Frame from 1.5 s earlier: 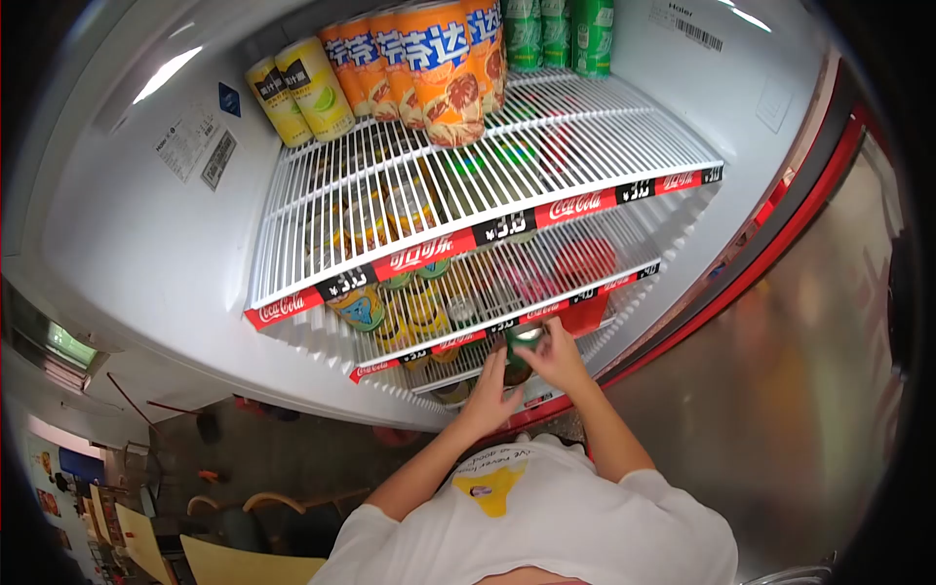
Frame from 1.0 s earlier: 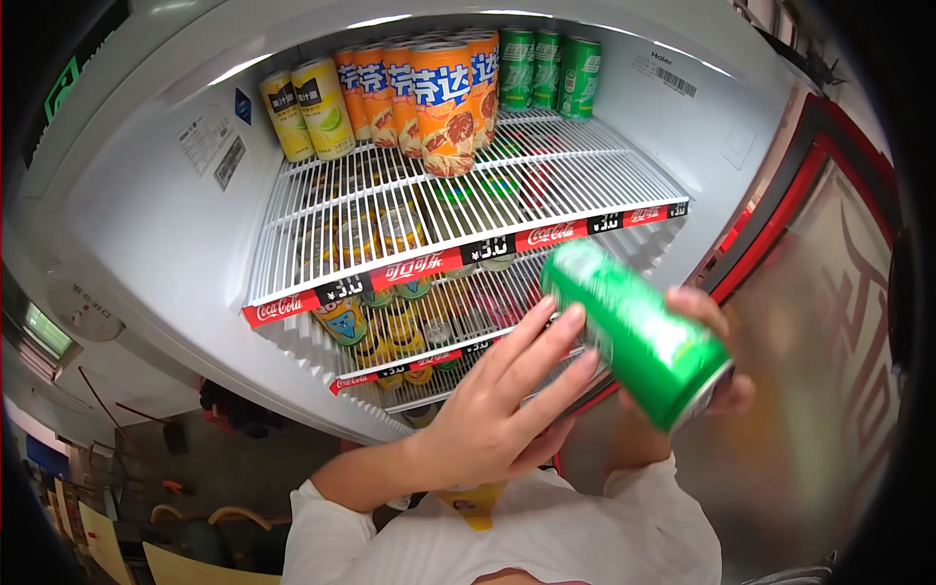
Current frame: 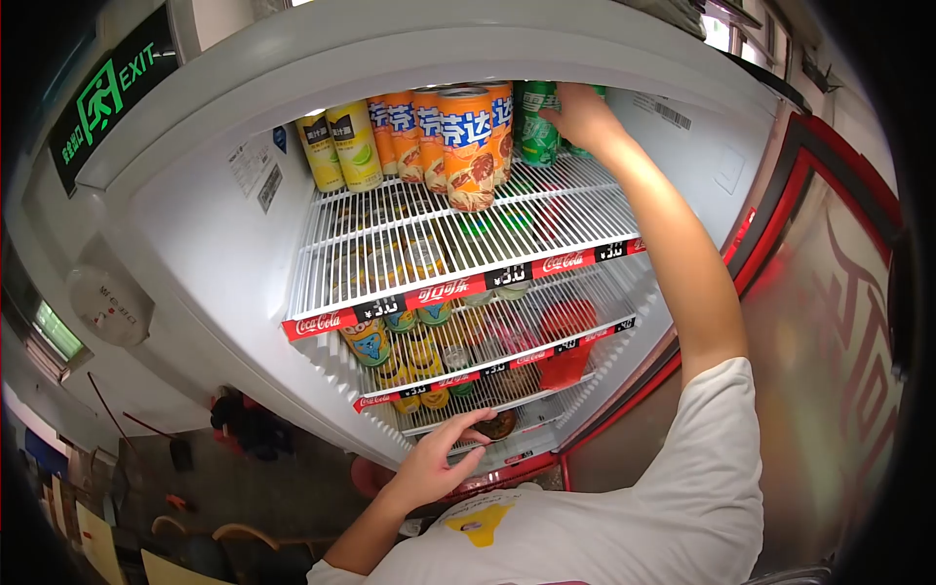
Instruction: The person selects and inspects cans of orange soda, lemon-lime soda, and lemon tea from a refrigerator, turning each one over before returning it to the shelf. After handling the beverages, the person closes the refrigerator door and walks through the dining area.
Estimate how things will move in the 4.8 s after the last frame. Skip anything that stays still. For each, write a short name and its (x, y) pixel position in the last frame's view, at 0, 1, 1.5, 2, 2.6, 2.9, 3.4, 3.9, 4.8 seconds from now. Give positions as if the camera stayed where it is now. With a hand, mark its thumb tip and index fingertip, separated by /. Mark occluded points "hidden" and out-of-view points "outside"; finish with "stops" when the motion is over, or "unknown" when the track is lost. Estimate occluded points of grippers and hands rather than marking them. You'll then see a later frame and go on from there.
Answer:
green Sprite can: hidden hidden (491, 395) (616, 375) (590, 143) (578, 132) (559, 123) (558, 116) (558, 116)
yellow can with lime picture: (354, 146) (354, 146) (354, 146) (354, 146) (354, 146) (354, 146) (354, 146) (354, 146) (342, 164)
left hand: (477, 452)/(486, 411) (470, 429)/(452, 401) (483, 442)/(470, 403) (555, 441)/(567, 379) (554, 433)/(580, 388) (495, 448)/(510, 421) (487, 459)/(501, 441) (441, 461)/(454, 423) (362, 303)/(304, 235)
right hand: (540, 111)/(547, 79) (473, 388)/(476, 368) (487, 406)/(501, 387) (632, 433)/(679, 389) (592, 134)/(607, 95) (581, 118)/(584, 77) (567, 123)/(566, 80) (417, 195)/(399, 163) (329, 162)/(325, 112)

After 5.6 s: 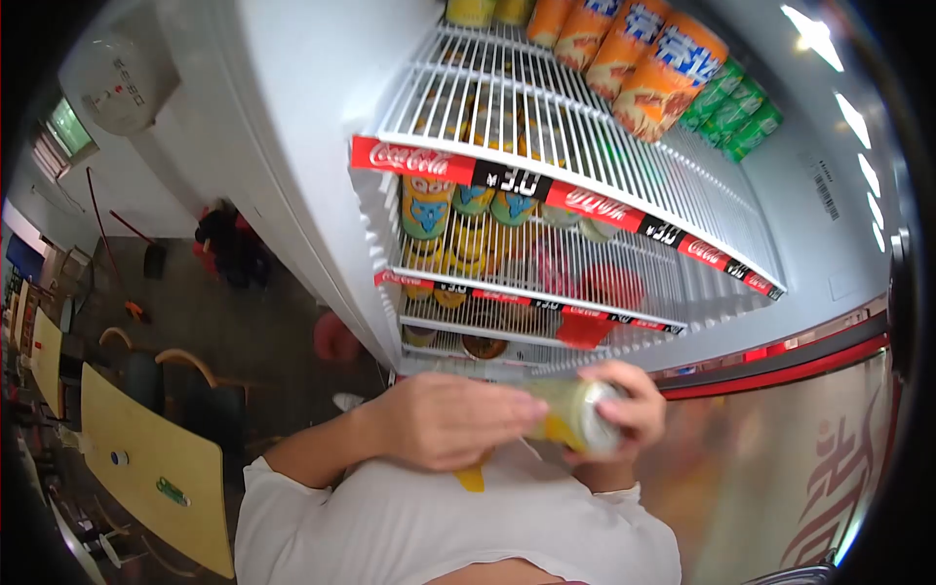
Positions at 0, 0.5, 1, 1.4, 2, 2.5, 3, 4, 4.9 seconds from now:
yellow can with lime picture: (570, 414) (507, 312) (493, 301) (493, 301) (493, 301) (493, 301) hidden hidden hidden
yellow lemon drink can: (469, 10) (469, 10) (469, 10) (469, 10) outside outside (669, 352) hidden hidden
left hand: (491, 433)/(525, 420) (491, 362)/(482, 312) (451, 385)/(459, 368) (464, 434)/(517, 399) (521, 205)/(554, 97) (517, 188)/(515, 41) (615, 402)/(667, 405) (483, 393)/(494, 379) (475, 282)/(550, 206)
right hand: (553, 453)/(598, 405) (493, 317)/(509, 304) (508, 341)/(520, 319) (589, 376)/(594, 353) outside (461, 7)/outside (681, 467)/(823, 325) (521, 285)/(537, 263) (556, 50)/outside

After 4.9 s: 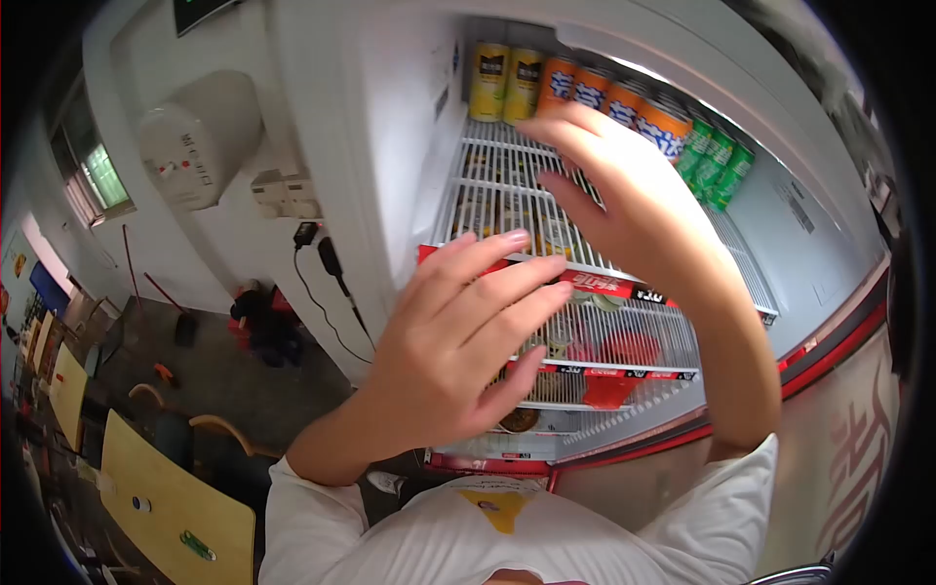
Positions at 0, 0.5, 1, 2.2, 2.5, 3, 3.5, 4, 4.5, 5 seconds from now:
yellow lemon drink can: hidden hidden hidden (526, 364) (526, 364) (526, 364) (527, 366) (526, 373) (546, 419) (642, 391)
yellow lemon drink can: (488, 82) (484, 87) (490, 97) (565, 413) (567, 382) (557, 374) stops
left hand: (518, 344)/(559, 292) (507, 317)/(535, 267) (503, 313)/(535, 295) (517, 455)/(533, 444) (495, 463)/(509, 451) (489, 459)/(497, 450) (499, 449)/(508, 436) (502, 442)/(516, 421) (506, 453)/(528, 415) (575, 448)/(618, 448)
right hand: (556, 180)/(541, 135) (486, 65)/(496, 52) (481, 70)/(493, 33) (570, 428)/(586, 394) (562, 391)/(580, 376) (556, 380)/(569, 363) (526, 373)/(533, 355) (511, 372)/(533, 376) (549, 437)/(552, 392) (665, 451)/(713, 454)

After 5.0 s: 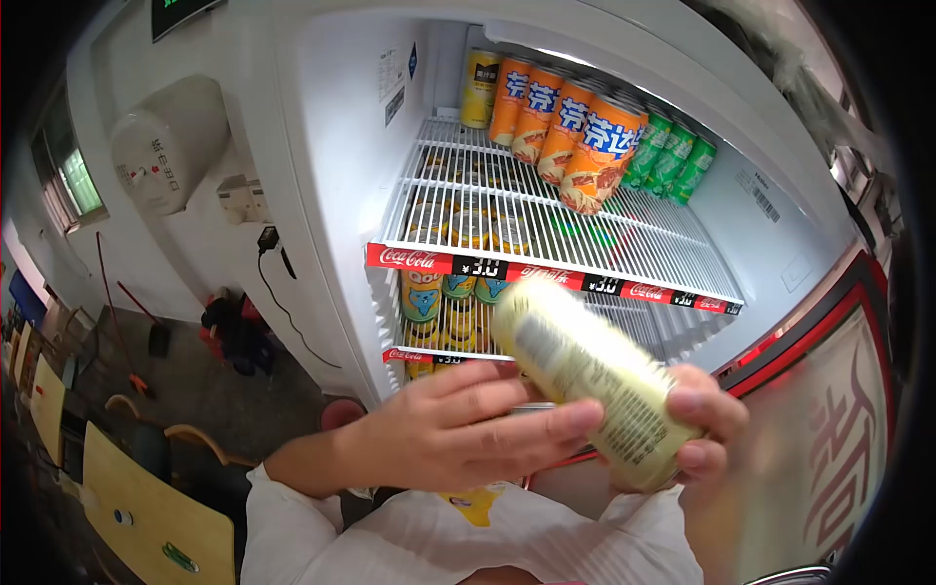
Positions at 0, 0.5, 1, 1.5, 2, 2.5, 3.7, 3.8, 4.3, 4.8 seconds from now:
yellow lemon drink can: (592, 380) (465, 139) (447, 105) (444, 89) (446, 90) (446, 90) (446, 90) (446, 90) (446, 90) hidden
yellow lemon drink can: (520, 371) (520, 371) (520, 371) (520, 371) (520, 371) (520, 371) (542, 429) (545, 429) (460, 140) (459, 116)
left hand: (526, 439)/(568, 437) (458, 309)/(469, 243) (408, 387)/(418, 347) (400, 405)/(410, 374) (476, 438)/(485, 432) (506, 414)/(518, 403) (485, 461)/(520, 449) (483, 462)/(508, 463) (397, 396)/(395, 293) (374, 415)/(398, 373)
right hand: (618, 439)/(667, 441) (482, 148)/(467, 74) (441, 83)/(443, 58) (437, 86)/(443, 68) (607, 449)/(599, 453) (572, 383)/(561, 395) (513, 465)/(577, 460) (536, 506)/(582, 429) (443, 173)/(478, 80) (436, 100)/(464, 72)

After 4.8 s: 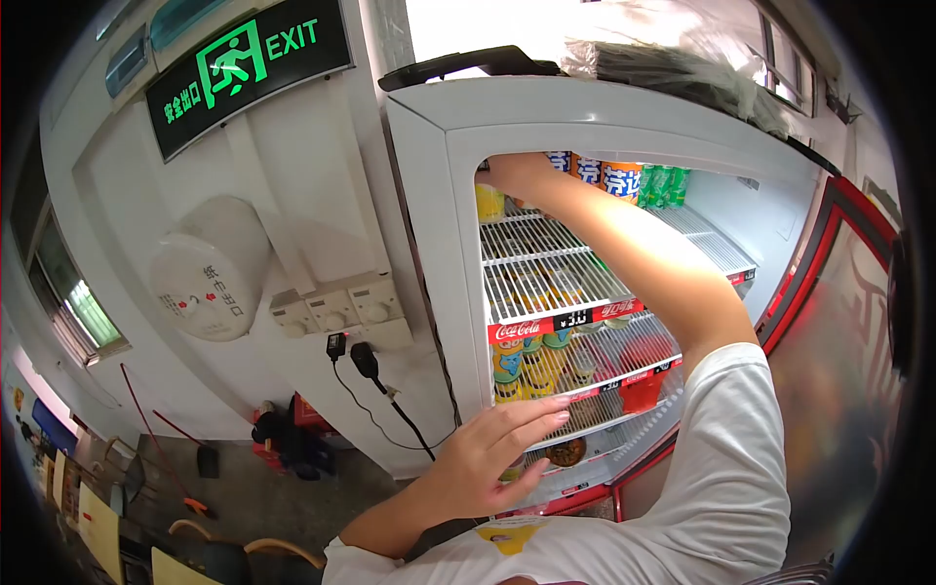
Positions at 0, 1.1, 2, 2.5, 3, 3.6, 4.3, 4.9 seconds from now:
yellow can with lime picture: hidden (576, 378) (626, 430) (567, 213) (489, 187) stops
yellow lemon drink can: (491, 195) (481, 173) (481, 173) hidden hidden hidden hidden hidden
red-framed glass refrigerator door: (826, 388) (826, 388) (826, 388) (826, 388) (826, 388) (826, 388) (808, 479) (801, 444)
left hand: (537, 458)/(562, 414) (584, 403)/(567, 382) (657, 444)/(654, 411) (592, 207)/(538, 165) (516, 174)/(467, 157) (682, 317)/(658, 236) outside/(516, 566) outside
right hand: (474, 186)/(485, 154) (596, 398)/(592, 378) (627, 464)/(605, 468) (624, 489)/(599, 501) (619, 491)/(595, 504) (599, 504)/(580, 511) outside outside

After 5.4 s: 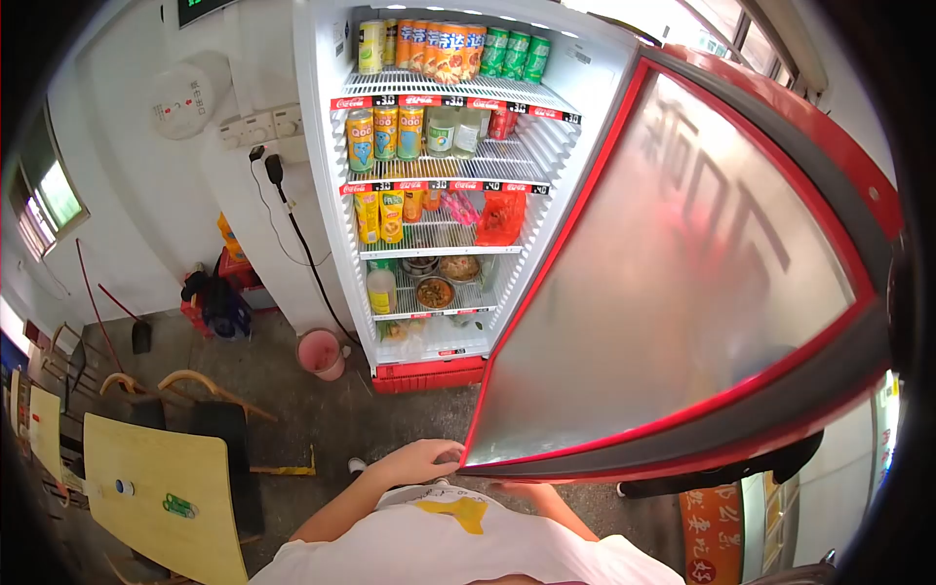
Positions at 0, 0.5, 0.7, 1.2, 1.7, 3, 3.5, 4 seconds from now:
red-framed glass refrigerator door: (673, 300) (500, 222) (472, 202) (437, 181) (434, 169) (470, 186) (470, 186) hidden
left hand: (458, 468)/(463, 451) (360, 378)/(373, 373) (339, 341)/(343, 319) (336, 269)/(324, 261) (332, 274)/(324, 268) (361, 458)/(362, 462) (303, 554)/(309, 551) (411, 540)/(414, 539)
right hand: (491, 482)/(490, 461) (396, 433)/(404, 413) (384, 417)/(394, 396) (429, 398)/(437, 386) (458, 376)/(461, 368) (458, 425)/(459, 424) (368, 412)/(370, 409) (336, 482)/(338, 484)

